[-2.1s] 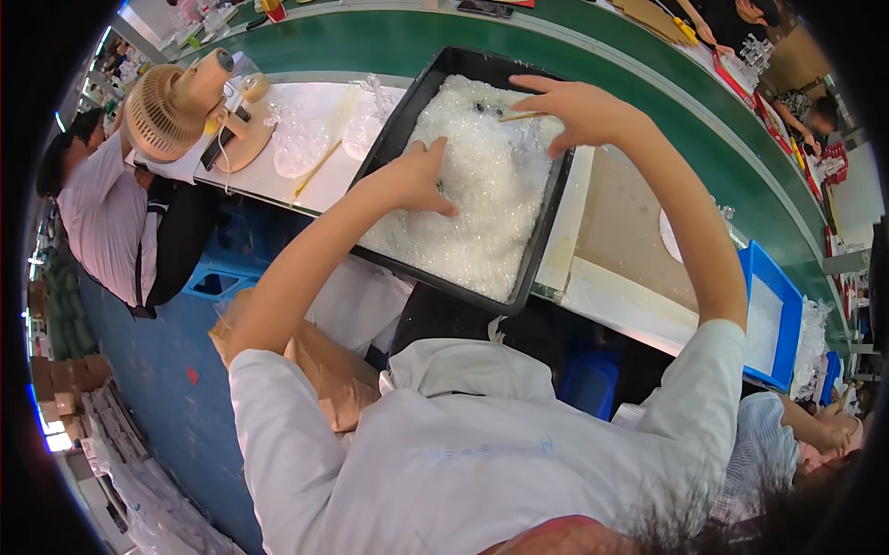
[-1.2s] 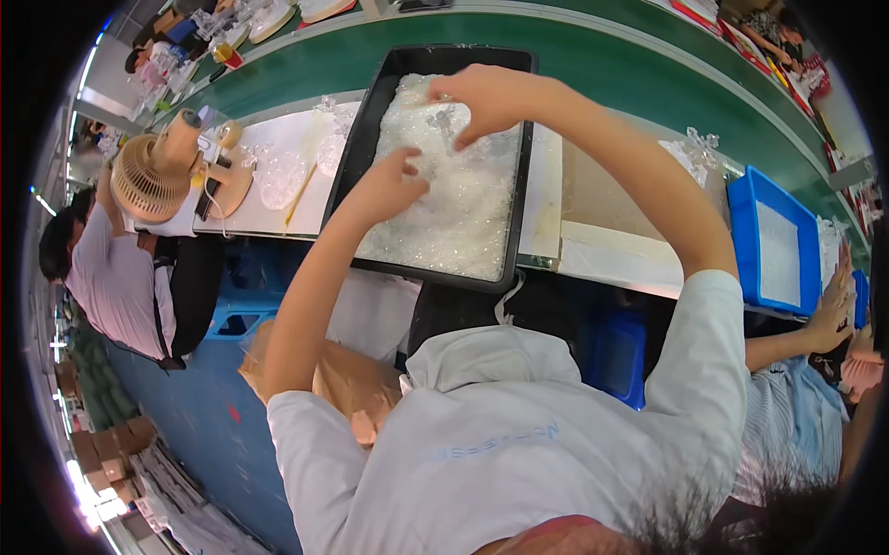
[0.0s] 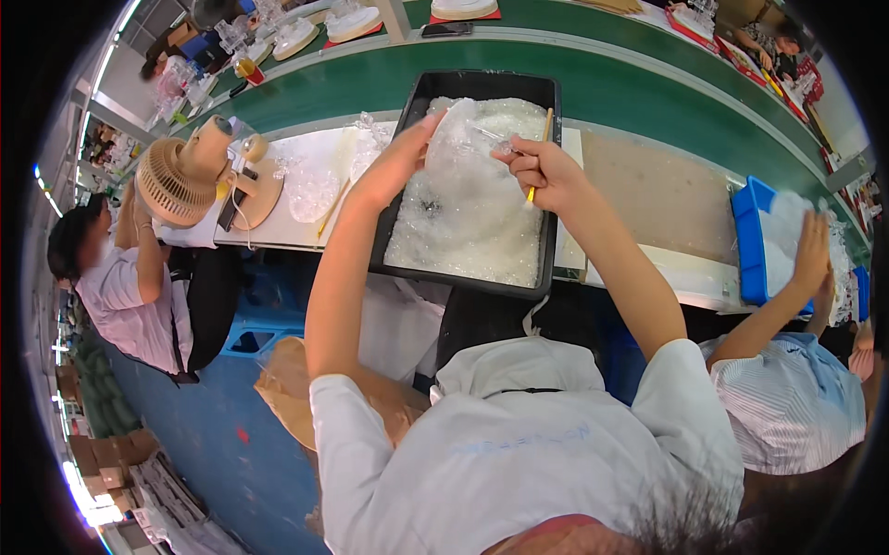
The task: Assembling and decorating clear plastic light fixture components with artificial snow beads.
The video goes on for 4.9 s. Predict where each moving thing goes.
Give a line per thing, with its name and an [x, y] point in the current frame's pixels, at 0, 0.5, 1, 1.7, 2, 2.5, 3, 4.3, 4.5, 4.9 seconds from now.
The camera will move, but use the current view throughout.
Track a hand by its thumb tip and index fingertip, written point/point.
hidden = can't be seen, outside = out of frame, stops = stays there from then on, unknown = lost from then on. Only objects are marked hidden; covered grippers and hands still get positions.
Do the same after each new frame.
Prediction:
clear plastic ornament on round white base: [465, 142] [455, 134] [450, 137] [674, 187] [665, 180] stops
clear plastic cross ornament on round white base: [308, 190] [308, 190] [308, 190] [308, 190] [308, 190] [304, 187] [402, 205] [435, 221] [439, 223] [451, 220]
yellow-handled brush with white bristles: [540, 157] [534, 166] [533, 159] [687, 153] [702, 162] [601, 195] [468, 157] [585, 184] [565, 192] [544, 233]
left hand: [403, 106]/[428, 98] [406, 111]/[424, 91] [369, 126]/[392, 91] [459, 173]/[453, 185] [383, 178]/[377, 163] [287, 167]/[284, 170] [382, 167]/[366, 160] [393, 251]/[388, 177] [401, 237]/[388, 179] [411, 241]/[386, 169]
right hand: [511, 136]/[496, 152] [507, 142]/[502, 154] [510, 139]/[502, 149] [677, 153]/[691, 167] [682, 160]/[697, 176] [607, 173]/[575, 171] [457, 174]/[444, 161] [578, 181]/[560, 164] [559, 197]/[545, 184] [495, 247]/[502, 222]

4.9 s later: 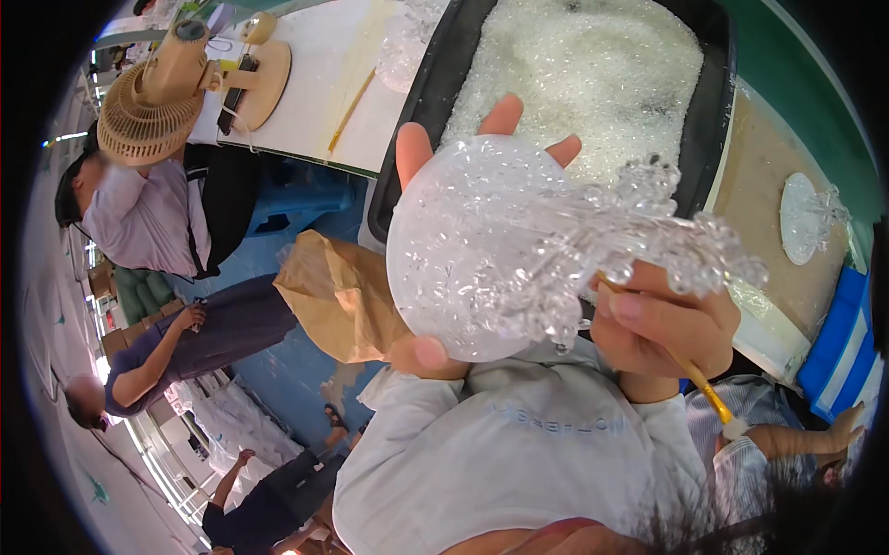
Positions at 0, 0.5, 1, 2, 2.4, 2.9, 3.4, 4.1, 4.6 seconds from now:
clear plastic cross ornament on round white base: [528, 250] [537, 267] [544, 270] [533, 270] [545, 273] [540, 275] [546, 277] [539, 273] [532, 272]
yellow-handled brush with white bristles: [674, 355] [664, 336] [665, 333] [653, 342] [643, 343] [639, 345] [642, 349] [632, 348] [633, 343]
left hand: [425, 398]/[407, 102] [429, 418]/[387, 135] [459, 414]/[403, 156] [450, 434]/[389, 174] [463, 434]/[394, 181] [458, 430]/[396, 183] [463, 443]/[394, 188] [461, 432]/[397, 187] [457, 434]/[401, 181]
right hand: [588, 311]/[621, 299] [571, 307]/[603, 297] [599, 282]/[632, 268] [584, 311]/[611, 316] [583, 303]/[609, 318] [588, 311]/[614, 318] [588, 325]/[614, 327] [575, 331]/[614, 328] [580, 303]/[612, 319]

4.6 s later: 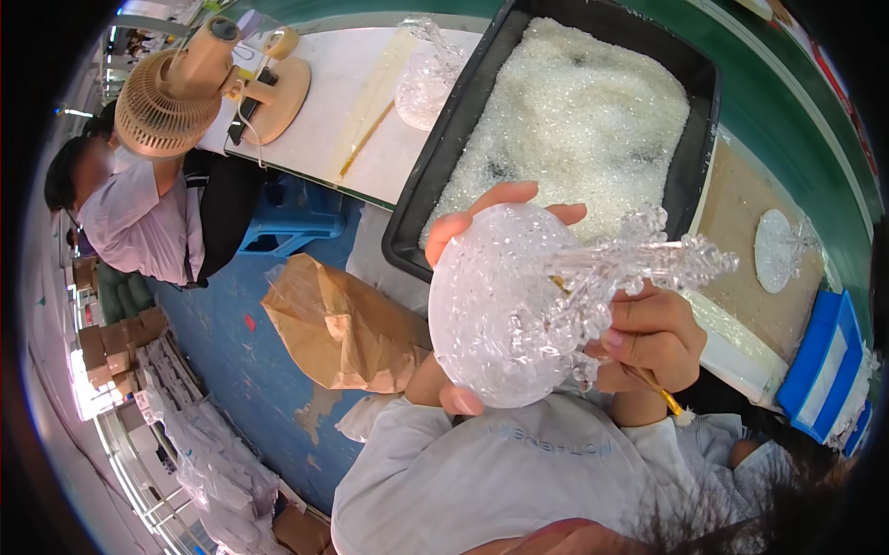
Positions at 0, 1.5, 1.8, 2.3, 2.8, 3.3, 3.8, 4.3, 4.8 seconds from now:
clear plastic cross ornament on round white base: [536, 297] [529, 285] [530, 282] [530, 283] [536, 289] [523, 307] [542, 327] [543, 328] [549, 323]
yellow-handled brush with white bristles: [625, 355] [614, 329] [612, 327] [608, 329] [638, 341] [656, 347] [653, 378] [630, 383] [633, 381]
left hand: [474, 435]/[441, 207] [478, 342]/[482, 175] [451, 396]/[449, 203] [428, 392]/[441, 179] [449, 389]/[479, 166] [455, 410]/[446, 174] [525, 441]/[430, 240] [519, 449]/[433, 290] [530, 451]/[451, 285]
right hand: [578, 323]/[607, 335] [582, 309]/[614, 322] [582, 308]/[610, 321] [590, 316]/[608, 330] [614, 316]/[638, 321] [636, 349]/[669, 339] [614, 364]/[651, 351] [579, 379]/[622, 357] [577, 348]/[616, 357]

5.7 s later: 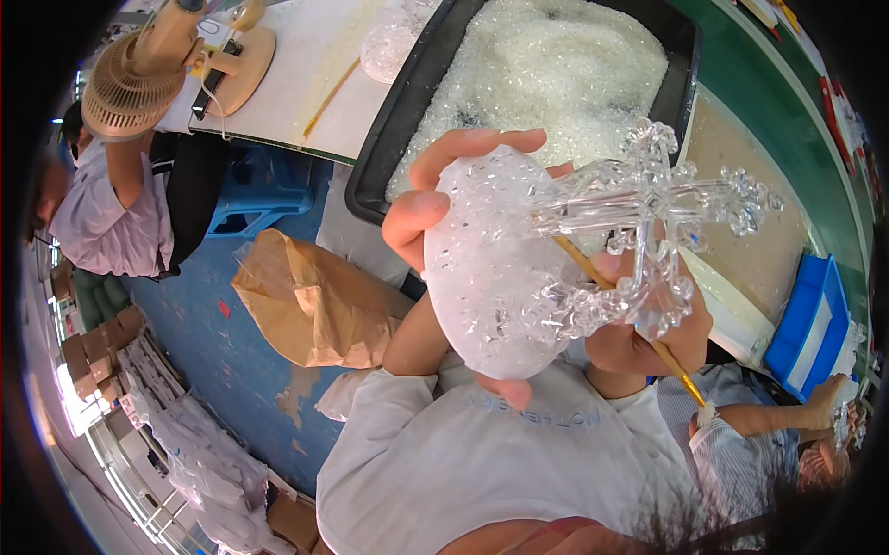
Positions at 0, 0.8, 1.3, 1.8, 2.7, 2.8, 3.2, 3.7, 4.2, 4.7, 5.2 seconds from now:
clear plastic cross ornament on round white base: [549, 250] [546, 250] [555, 248] [545, 247] [595, 324] [595, 323] [593, 316] [598, 260] [593, 252] [590, 242] [591, 238]
yellow-handled brush with white bristles: [639, 322] [643, 322] [641, 319] [631, 326] [651, 337] [641, 332] [650, 332] [642, 383] [629, 434] [601, 403] [604, 397]
left hand: [529, 425]/[466, 199] [549, 419]/[417, 182] [566, 425]/[434, 176] [522, 418]/[407, 178] [493, 421]/[503, 403] [501, 416]/[502, 392] [547, 396]/[514, 396] [601, 372]/[584, 399] [597, 326]/[606, 341] [597, 300]/[611, 332] [589, 266]/[609, 354]
right hand: [577, 289]/[621, 286] [589, 289]/[635, 294] [585, 283]/[630, 290] [559, 290]/[621, 292] [622, 342]/[621, 323] [620, 345]/[623, 325] [651, 335]/[671, 315] [796, 327]/[817, 312] [616, 334]/[632, 321] [605, 334]/[627, 337] [603, 324]/[629, 331]

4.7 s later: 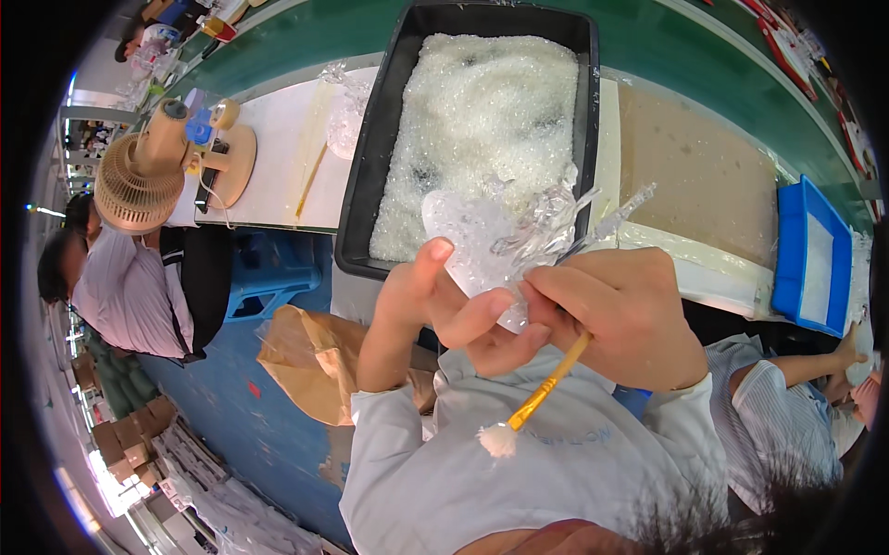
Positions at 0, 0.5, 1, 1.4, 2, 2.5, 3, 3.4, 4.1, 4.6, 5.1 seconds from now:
clear plastic cross ornament on round white base: [511, 241] [511, 238] [508, 238] [508, 235] [513, 270] [518, 268] [501, 266] [503, 272] [508, 277] [531, 281] [502, 275]
yellow-handled brush with white bristles: [558, 372] [560, 366] [555, 357] [553, 354] [630, 238] [630, 228] [606, 241] [597, 244] [601, 262] [591, 264] [586, 265]
left hand: [545, 291]/[546, 308] [528, 264]/[550, 326] [525, 258]/[552, 321] [530, 265]/[554, 313] [545, 354]/[506, 381] [534, 355]/[485, 374] [516, 338]/[482, 362] [502, 326]/[468, 360] [507, 331]/[472, 364] [540, 355]/[497, 386] [501, 342]/[480, 362]
right hand: [548, 313]/[560, 307] [544, 305]/[562, 303] [545, 294]/[554, 291] [541, 294]/[553, 292] [660, 228]/[633, 221] [620, 250]/[615, 230] [606, 239]/[603, 231] [607, 246]/[599, 238] [593, 259]/[607, 258] [613, 265]/[608, 243] [604, 262]/[604, 248]

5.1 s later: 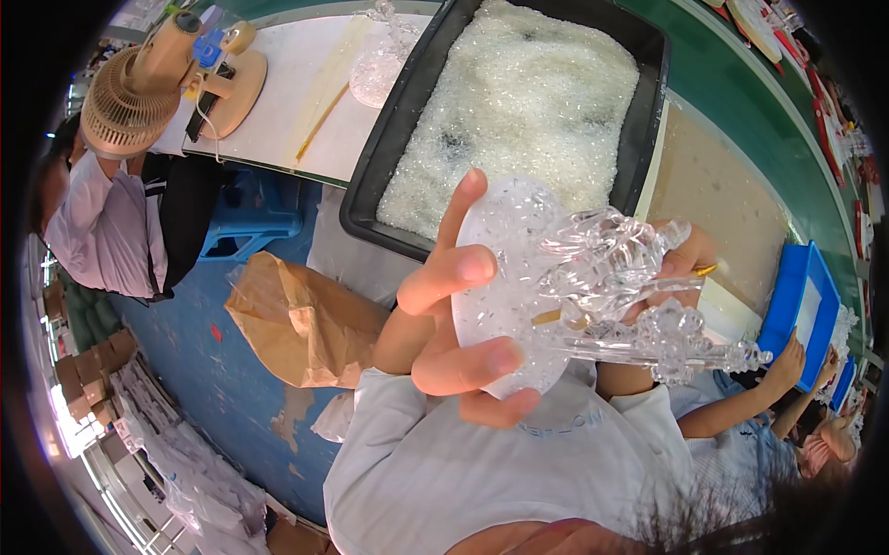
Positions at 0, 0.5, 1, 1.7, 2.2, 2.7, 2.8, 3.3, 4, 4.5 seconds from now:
clear plastic cross ornament on round white base: [567, 289] [561, 283] [552, 277] [548, 276] [560, 282] [546, 269] [555, 273] stops
yellow-handled brush with white bristles: [639, 291] [626, 294] [609, 291] [621, 278] [634, 273] [641, 262] [650, 267] [629, 256] [643, 247] [639, 242]
left hand: [550, 361]/[527, 382] [552, 361]/[537, 390] [555, 357]/[525, 396] [549, 321]/[506, 391] [568, 353]/[533, 391] [543, 347]/[507, 385] [551, 345]/[517, 387] [535, 353]/[526, 376] [570, 324]/[515, 378] [557, 328]/[514, 366]
right hand: [659, 293]/[661, 279] [648, 305]/[658, 290] [649, 330]/[650, 305] [667, 297]/[653, 276] [656, 301]/[650, 281] [699, 263]/[697, 239] [700, 267]/[694, 238] [661, 255]/[661, 230] [664, 247]/[659, 230] [662, 236]/[659, 218]

